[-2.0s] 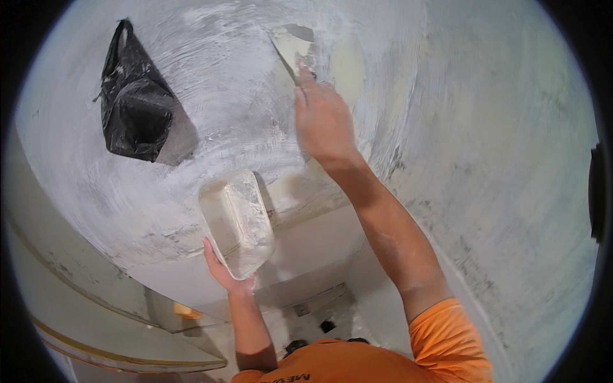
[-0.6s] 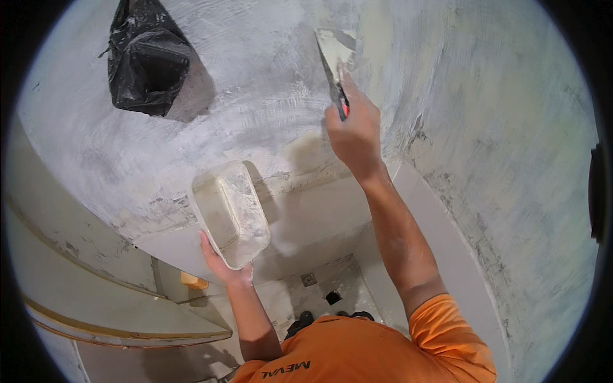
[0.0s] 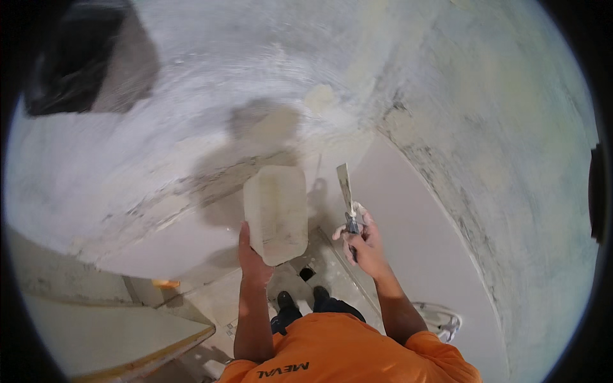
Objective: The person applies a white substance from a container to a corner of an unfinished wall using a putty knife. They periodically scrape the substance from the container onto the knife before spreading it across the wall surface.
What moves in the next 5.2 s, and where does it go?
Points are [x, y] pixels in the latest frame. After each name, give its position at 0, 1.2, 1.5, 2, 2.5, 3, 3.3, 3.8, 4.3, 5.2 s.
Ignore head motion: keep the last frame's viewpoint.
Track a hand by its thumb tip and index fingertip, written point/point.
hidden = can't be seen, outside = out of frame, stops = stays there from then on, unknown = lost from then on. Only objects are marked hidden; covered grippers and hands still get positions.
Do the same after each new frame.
clear plastic putty container: [276, 214] [432, 295] [457, 317] [472, 346] [461, 362] [480, 354] [457, 371] outside outside outside
putty knife: [348, 206] [411, 346] [417, 373] outside outside outside outside outside outside outside
left hand: [242, 225]/[259, 212] [407, 306]/[422, 287] [437, 326]/[446, 304] [454, 355]/[463, 337] [442, 369]/[452, 352] [462, 362]/[472, 345] [458, 360]/[466, 350] outside outside outside
right hand: [348, 234]/[348, 206] [398, 362]/[399, 357] outside/[402, 382] outside outside outside outside outside outside outside

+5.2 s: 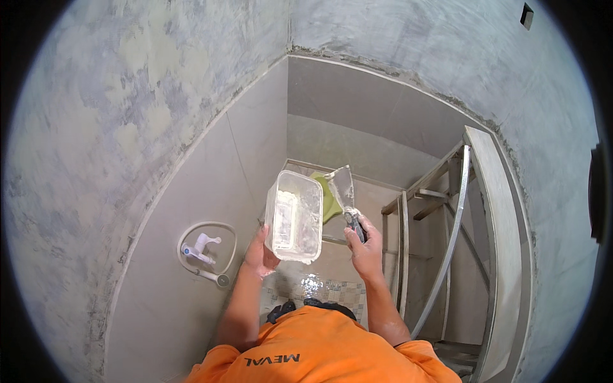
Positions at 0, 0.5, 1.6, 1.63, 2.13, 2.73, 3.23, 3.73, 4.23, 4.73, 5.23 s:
clear plastic putty container: [295, 216] [286, 222] [285, 213] [286, 212] [276, 210] [274, 198] [214, 202] [159, 225] [155, 231] [160, 227] [158, 239]
putty knife: [348, 203] [329, 218] [322, 222] [323, 221] [330, 228] [330, 178] [285, 155] [188, 113] [192, 117] [193, 156] [191, 163]
left hand: [262, 223]/[281, 216] [252, 234]/[271, 223] [255, 222]/[271, 212] [259, 223]/[272, 212] [262, 222]/[262, 206] [253, 209]/[265, 202] [202, 226]/[206, 213] [153, 257]/[156, 234] [149, 263]/[152, 241] [156, 257]/[156, 239] [150, 268]/[153, 248]
right hand: [347, 231]/[351, 217] [334, 240]/[336, 228] [323, 240]/[328, 225] [324, 239]/[329, 225] [331, 244]/[334, 235] [335, 193]/[337, 183] [292, 159]/[288, 169] [186, 132]/[191, 138] [189, 140]/[199, 140] [196, 183]/[207, 163] [196, 186]/[205, 169]

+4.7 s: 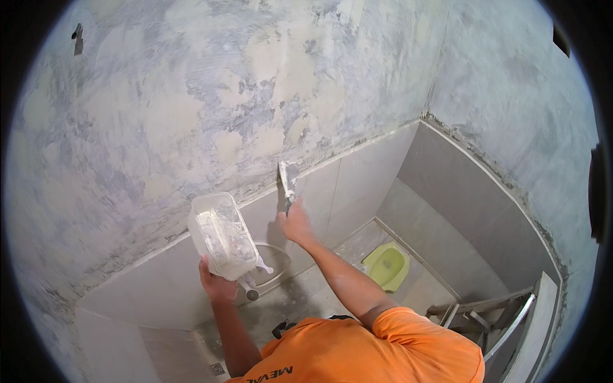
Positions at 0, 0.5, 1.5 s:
clear plastic putty container: [222, 236] [214, 244] [319, 244]
putty knife: [288, 185] [283, 188] [366, 261]
left hand: [203, 259]/[213, 242] [192, 264]/[205, 248] [299, 245]/[306, 241]
right hand: [279, 212]/[298, 198] [277, 212]/[293, 201] [362, 276]/[359, 276]

